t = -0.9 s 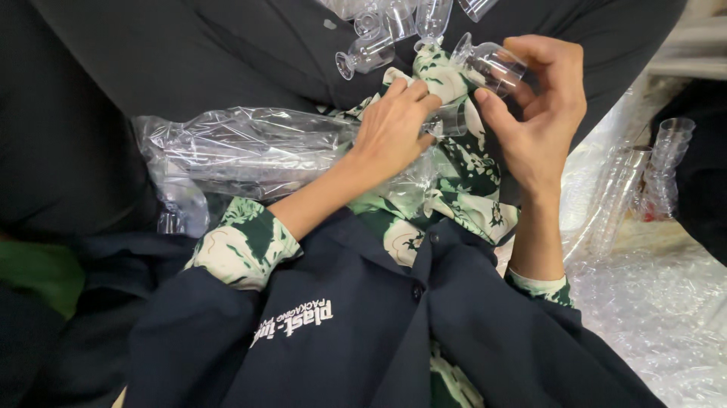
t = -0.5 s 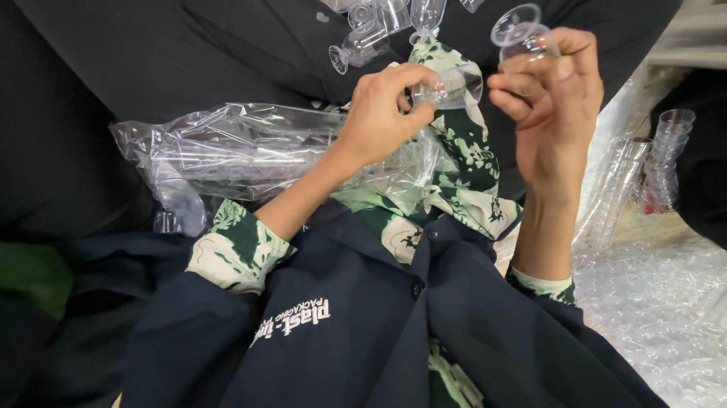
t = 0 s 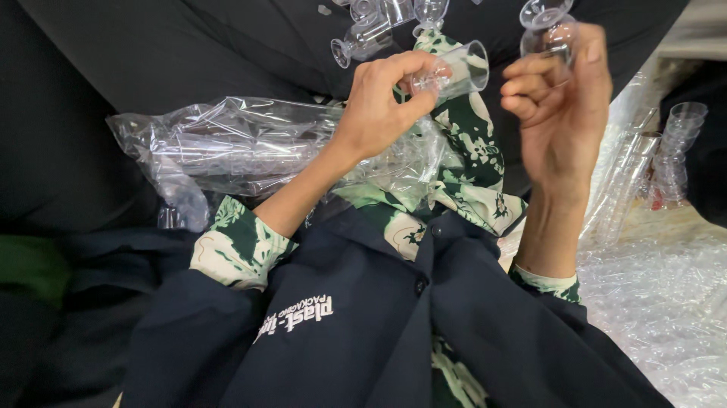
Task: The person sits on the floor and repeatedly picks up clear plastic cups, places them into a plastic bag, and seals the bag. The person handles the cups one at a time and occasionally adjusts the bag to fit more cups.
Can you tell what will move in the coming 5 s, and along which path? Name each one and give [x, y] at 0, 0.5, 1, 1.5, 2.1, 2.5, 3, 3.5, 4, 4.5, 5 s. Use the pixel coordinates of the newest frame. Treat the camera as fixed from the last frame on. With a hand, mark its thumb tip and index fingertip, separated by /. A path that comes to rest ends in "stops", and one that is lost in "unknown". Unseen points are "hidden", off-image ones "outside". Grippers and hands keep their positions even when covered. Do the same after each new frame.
clear plastic footed cup: [453, 71] [455, 68] [458, 72] [482, 72] [478, 80] [475, 84] [472, 88] [493, 103] hidden hidden hidden
clear plastic footed cup: [548, 32] [541, 54] [531, 94] [495, 123] [503, 127] [514, 126] [518, 116] [519, 107] hidden hidden hidden
clear plastic bag: [267, 145] [267, 145] [267, 145] [267, 145] [267, 145] [267, 145] [267, 145] [248, 148] [241, 143] stops
left hand: [433, 92]/[439, 67] [440, 100]/[457, 95] [441, 106]/[460, 121] [467, 117]/[448, 110] [456, 75]/[435, 108] [454, 70]/[434, 110] [442, 60]/[428, 115] [420, 74]/[428, 112] [426, 95]/[425, 110] stops
right hand: [599, 50]/[559, 53] [581, 51]/[575, 37] [575, 59]/[563, 56] [506, 87]/[499, 86] [520, 82]/[503, 93] [536, 76]/[519, 92] [553, 68]/[539, 79] [483, 107]/[506, 74] [572, 245]/[596, 243] [537, 234]/[559, 218] [545, 223]/[562, 218]

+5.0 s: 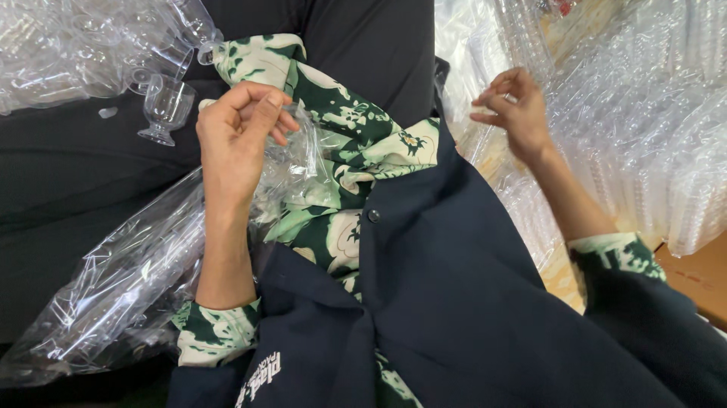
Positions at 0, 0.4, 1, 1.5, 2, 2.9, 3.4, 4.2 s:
clear plastic bag: [159, 258] [155, 261] [157, 258] [160, 258] [167, 245] [150, 232] stops
clear plastic footed cup: hidden hidden hidden hidden hidden [189, 73] [188, 62] [160, 62]
clear plastic footed cup: hidden hidden hidden hidden hidden [199, 21] [243, 17] outside
left hand: [274, 91]/[287, 100] [276, 93]/[287, 101] [276, 95]/[285, 99] [280, 96]/[288, 99] [292, 81]/[289, 80] [220, 94]/[172, 71] [215, 67]/[174, 32] [179, 61]/[153, 47]
right hand: [479, 99]/[491, 82] [441, 119]/[439, 67] [528, 156]/[517, 122] [530, 151]/[524, 120] [509, 73]/[511, 58] [191, 48]/outside outside/[221, 15] [182, 2]/outside

